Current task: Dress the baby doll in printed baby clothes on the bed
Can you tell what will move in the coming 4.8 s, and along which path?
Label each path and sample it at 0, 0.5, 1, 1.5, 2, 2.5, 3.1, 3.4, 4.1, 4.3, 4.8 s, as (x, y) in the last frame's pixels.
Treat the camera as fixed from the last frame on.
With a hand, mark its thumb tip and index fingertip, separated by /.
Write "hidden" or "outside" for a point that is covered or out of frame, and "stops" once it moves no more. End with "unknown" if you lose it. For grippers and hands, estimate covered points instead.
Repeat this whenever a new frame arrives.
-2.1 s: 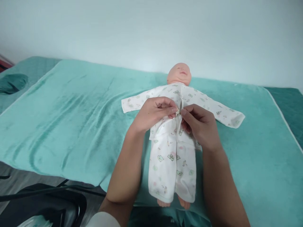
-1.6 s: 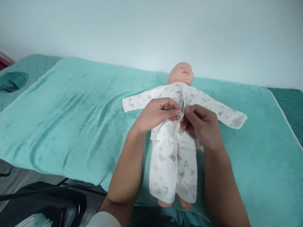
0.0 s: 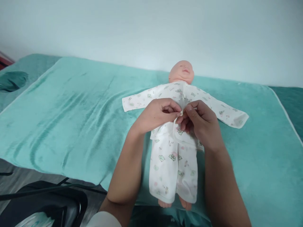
white printed baby shirt: (182, 100) (183, 100) (181, 101) (179, 108) (183, 114) (182, 113) (180, 111) stops
left hand: (181, 116)/(181, 115) (178, 120)/(181, 112) (180, 120)/(180, 121) (172, 132)/(175, 132) (175, 139)/(177, 138) (160, 147)/(163, 141) (131, 115)/(128, 105) (129, 109)/(128, 98) (121, 107)/(123, 98) (120, 102)/(122, 97) (122, 105)/(122, 96)
right hand: (186, 105)/(186, 114) (183, 106)/(184, 113) (189, 105)/(190, 112) (213, 107)/(210, 116) (213, 139)/(211, 146) (201, 142)/(199, 143) (223, 129)/(222, 135) (240, 118)/(249, 120) (236, 121)/(240, 115) (242, 121)/(244, 114) (240, 123)/(244, 111)

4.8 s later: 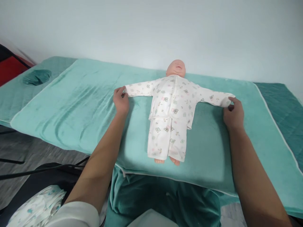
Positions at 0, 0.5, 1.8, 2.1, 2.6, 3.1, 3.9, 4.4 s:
white printed baby shirt: (174, 97) (174, 97) (174, 97) (174, 97) (174, 97) (174, 97) (173, 96) (174, 91)
white printed baby pants: (168, 139) (168, 139) (168, 138) (167, 140) (167, 139) (167, 140) (168, 139) (169, 130)
left hand: (126, 95)/(127, 88) (133, 108)/(134, 101) (146, 116)/(150, 113) (147, 117)/(150, 115) (147, 117)/(151, 116) (147, 117)/(151, 115) (157, 97)/(159, 100) (161, 90)/(162, 89)
right hand: (225, 110)/(227, 99) (208, 129)/(209, 122) (184, 161)/(184, 154) (183, 161)/(182, 161) (178, 162)/(175, 155) (178, 167)/(176, 166) (190, 103)/(190, 103) unknown

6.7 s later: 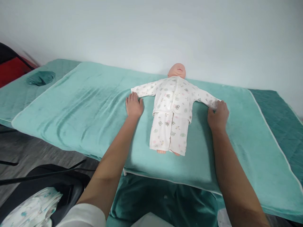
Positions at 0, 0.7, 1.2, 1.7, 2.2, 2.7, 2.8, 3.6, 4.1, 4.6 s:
left hand: (142, 100)/(139, 93) (138, 100)/(136, 92) (137, 101)/(137, 93) (137, 101)/(137, 94) (150, 119)/(157, 115) (145, 115)/(149, 112) stops

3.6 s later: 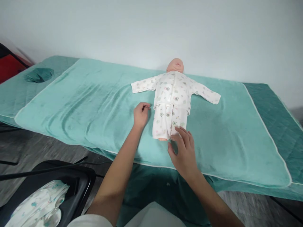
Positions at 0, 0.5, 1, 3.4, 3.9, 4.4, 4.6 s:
white garment with teal print: (40, 204) (40, 204) (40, 204) (9, 178) (167, 129) (251, 118) (225, 124)
left hand: (146, 108)/(150, 106) (146, 108)/(150, 106) (146, 107)/(149, 106) outside (170, 141)/(160, 126) (161, 135)/(165, 132) (157, 122)/(161, 121)
right hand: (172, 143)/(171, 138) (178, 141)/(178, 139) (170, 141)/(167, 137) (173, 159)/(174, 147) (169, 141)/(171, 112) (240, 121)/(242, 116) (225, 128)/(237, 119)

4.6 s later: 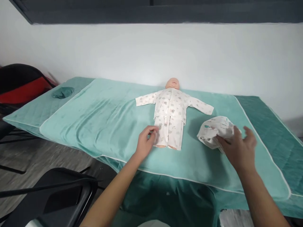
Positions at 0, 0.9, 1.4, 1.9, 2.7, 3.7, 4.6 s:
left hand: (155, 130)/(159, 130) (169, 90)/(172, 89) (169, 90)/(172, 89) (169, 90)/(172, 89) (169, 90)/(172, 89) (169, 90)/(173, 89) (168, 90)/(174, 91)
right hand: (216, 136)/(226, 128) (173, 92)/(172, 90) (173, 92)/(172, 90) (173, 92)/(171, 90) (172, 93)/(171, 89) (172, 93)/(170, 90) (172, 93)/(172, 87)

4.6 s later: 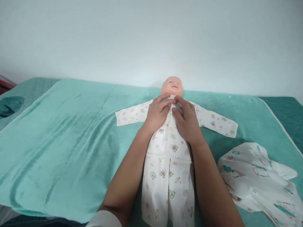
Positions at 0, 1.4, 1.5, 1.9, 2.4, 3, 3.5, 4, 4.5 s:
left hand: (168, 104)/(178, 103) (171, 114)/(173, 112) (171, 114)/(172, 112) (171, 115)/(174, 113) (172, 117)/(177, 116) (171, 130)/(171, 131) (170, 132)/(169, 133) (170, 131)/(173, 132) (168, 131)/(170, 132)
right hand: (175, 110)/(174, 98) (178, 118)/(172, 116) (177, 118)/(170, 116) (177, 119)/(172, 116) (181, 121)/(178, 118) (179, 128)/(178, 130) (175, 130)/(174, 132) (176, 130)/(173, 134) (169, 133)/(175, 130)

